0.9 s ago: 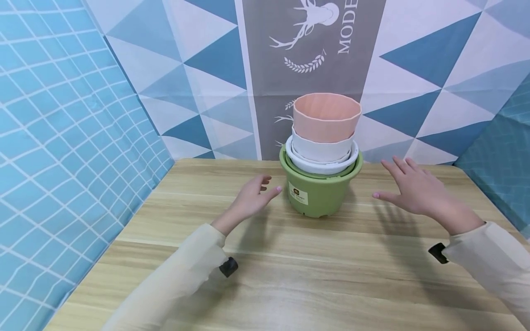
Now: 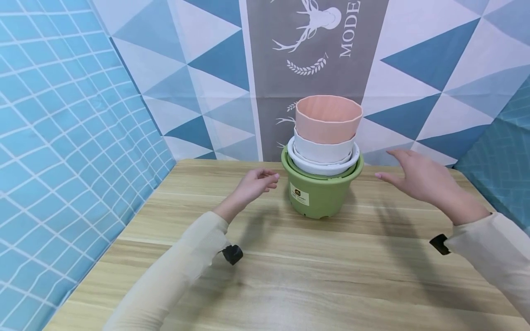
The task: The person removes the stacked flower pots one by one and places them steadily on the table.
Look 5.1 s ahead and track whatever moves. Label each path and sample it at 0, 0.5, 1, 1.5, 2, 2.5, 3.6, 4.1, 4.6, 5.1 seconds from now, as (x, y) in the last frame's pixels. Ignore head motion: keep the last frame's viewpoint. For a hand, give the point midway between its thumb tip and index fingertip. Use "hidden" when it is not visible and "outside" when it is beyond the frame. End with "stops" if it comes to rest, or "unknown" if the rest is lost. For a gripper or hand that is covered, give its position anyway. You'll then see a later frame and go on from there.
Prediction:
left hand: (273, 175) (273, 169) (275, 165) (271, 160) (277, 155) (278, 155) (280, 160) stops
right hand: (377, 163) (380, 149) (379, 144) (377, 138) (372, 131) (369, 125) (350, 107) (348, 111) stops

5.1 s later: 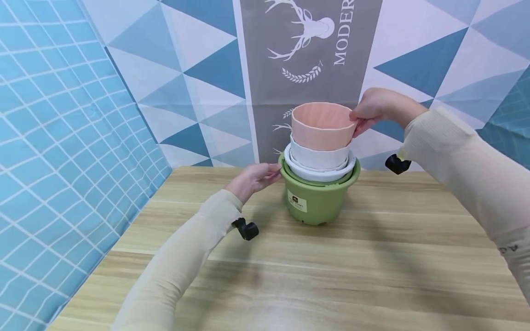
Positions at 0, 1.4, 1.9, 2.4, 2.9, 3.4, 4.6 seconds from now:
right hand: (343, 120) (343, 118) (342, 117) (342, 116) (343, 116) (343, 114) (346, 109)

